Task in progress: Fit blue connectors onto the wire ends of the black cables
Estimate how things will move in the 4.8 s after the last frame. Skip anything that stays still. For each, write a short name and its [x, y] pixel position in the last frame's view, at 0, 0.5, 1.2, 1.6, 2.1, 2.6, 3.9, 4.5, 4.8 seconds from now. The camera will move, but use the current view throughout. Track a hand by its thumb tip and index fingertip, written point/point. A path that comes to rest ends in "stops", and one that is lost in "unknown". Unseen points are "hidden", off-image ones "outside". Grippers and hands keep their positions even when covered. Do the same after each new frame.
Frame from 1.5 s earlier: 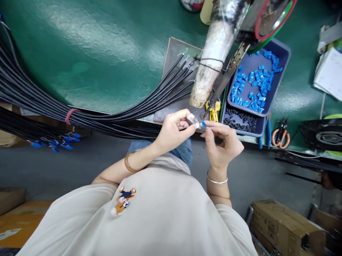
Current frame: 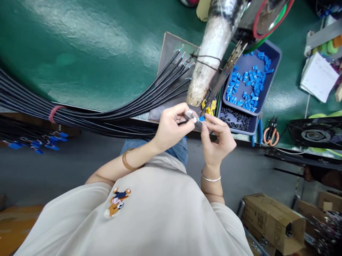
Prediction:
black cable: [183, 123] [183, 120] [183, 122] [184, 122] [183, 123] [190, 130] [173, 126] [180, 125] [187, 128]
blue connector: [201, 119] [203, 117] [202, 118] [203, 118] [201, 120] [202, 127] hidden hidden hidden
left hand: [196, 121]/[191, 121] [196, 120]/[193, 120] [195, 120]/[195, 122] [195, 122]/[196, 122] [195, 121]/[195, 124] [188, 133]/[195, 130] [186, 134]/[184, 133] [194, 131]/[190, 128] [201, 131]/[198, 134]
right hand: [203, 128]/[206, 127] [203, 125]/[205, 126] [202, 125]/[205, 126] [202, 124]/[204, 124] [201, 126]/[203, 126] [204, 130]/[206, 131] [250, 98]/[255, 100] [258, 95]/[261, 97] [229, 123]/[235, 129]

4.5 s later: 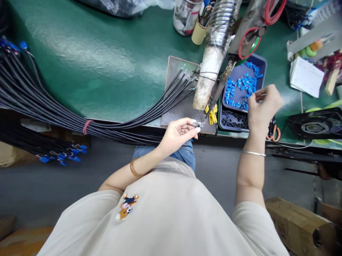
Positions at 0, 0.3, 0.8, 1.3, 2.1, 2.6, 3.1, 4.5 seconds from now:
blue connector: hidden [227, 125] [218, 125] [202, 125] [213, 127] [209, 127] [206, 119] [208, 118]
left hand: [203, 130]/[198, 128] [208, 130]/[205, 133] [202, 130]/[196, 132] [204, 131]/[197, 131] [207, 128]/[201, 131] [204, 128]/[198, 128] [205, 121]/[202, 124] [202, 121]/[202, 124]
right hand: [253, 96]/[256, 97] [232, 121]/[237, 126] [218, 129]/[218, 130] [203, 130]/[202, 130] [217, 133]/[216, 132] [213, 130]/[213, 131] [208, 128]/[208, 130] [208, 128]/[208, 128]

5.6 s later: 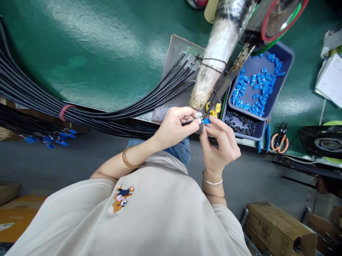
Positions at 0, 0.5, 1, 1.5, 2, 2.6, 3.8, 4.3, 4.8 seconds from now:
black cable: [189, 121] [188, 123] [188, 123] [188, 125] [187, 130] [185, 130] [185, 130] [185, 129] [165, 137]
blue connector: [206, 121] [206, 121] [205, 123] [204, 126] [208, 133] [207, 131] [203, 139] [201, 140] hidden
left hand: [198, 123]/[198, 126] [200, 123]/[197, 126] [200, 123]/[197, 126] [200, 127]/[194, 129] [200, 133]/[193, 135] [201, 136]/[191, 134] [198, 138]/[195, 137] [201, 135]/[194, 136] [186, 159]/[189, 166]
right hand: [204, 130]/[204, 130] [204, 128]/[204, 129] [203, 130]/[203, 132] [206, 130]/[207, 132] [216, 129]/[218, 133] [221, 131]/[220, 130] [241, 127]/[235, 129] [238, 119]/[237, 121] [237, 120]/[237, 120]

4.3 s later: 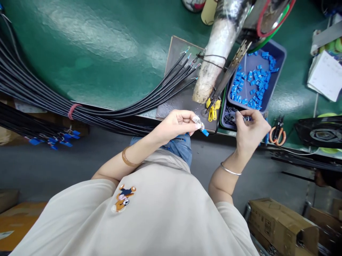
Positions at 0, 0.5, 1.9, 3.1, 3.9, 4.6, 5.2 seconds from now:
black cable: [190, 122] [170, 133] [191, 125] [188, 127] [187, 130] [187, 126] [190, 119]
blue connector: [205, 132] hidden [207, 129] [206, 135] [206, 130] [205, 123] [207, 115]
thin solder wire: [245, 89] [246, 85] hidden hidden hidden hidden [207, 121]
left hand: [205, 127]/[198, 129] [191, 152]/[193, 159] [205, 127]/[200, 128] [202, 131]/[200, 126] [203, 135]/[198, 131] [201, 127]/[195, 125] [203, 118]/[196, 119]
right hand: [238, 113]/[237, 116] [237, 114]/[237, 115] [209, 124]/[208, 123] [210, 129]/[214, 119] [210, 124]/[208, 136] [226, 130]/[230, 124] [207, 126]/[207, 128]

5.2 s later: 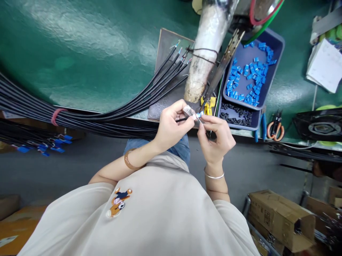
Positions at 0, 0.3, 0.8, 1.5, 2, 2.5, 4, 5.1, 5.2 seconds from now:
blue connector: [200, 114] [200, 115] [200, 112] [199, 113] [199, 114] [201, 123] [201, 118] [202, 113] [201, 115]
right hand: [200, 126]/[200, 128] [202, 124]/[201, 127] [202, 122]/[202, 125] [202, 122]/[201, 125] [201, 122]/[202, 126] [204, 124]/[208, 126] [202, 125]/[201, 125] stops

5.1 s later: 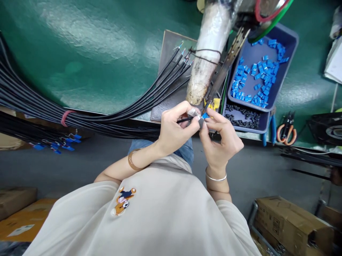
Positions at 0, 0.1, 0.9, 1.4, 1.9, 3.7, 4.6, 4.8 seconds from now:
black cable: [185, 120] [184, 121] [183, 125] [186, 123] [186, 120] [159, 135] [180, 122] [180, 122]
blue connector: [205, 116] [204, 117] [202, 123] [204, 119] [204, 117] hidden [190, 119] [191, 120]
left hand: [197, 119]/[196, 120] [196, 120]/[195, 121] [196, 124]/[194, 124] [196, 121]/[195, 122] [197, 119]/[194, 121] [163, 146]/[161, 140] [195, 127]/[187, 123] [195, 127]/[187, 123]

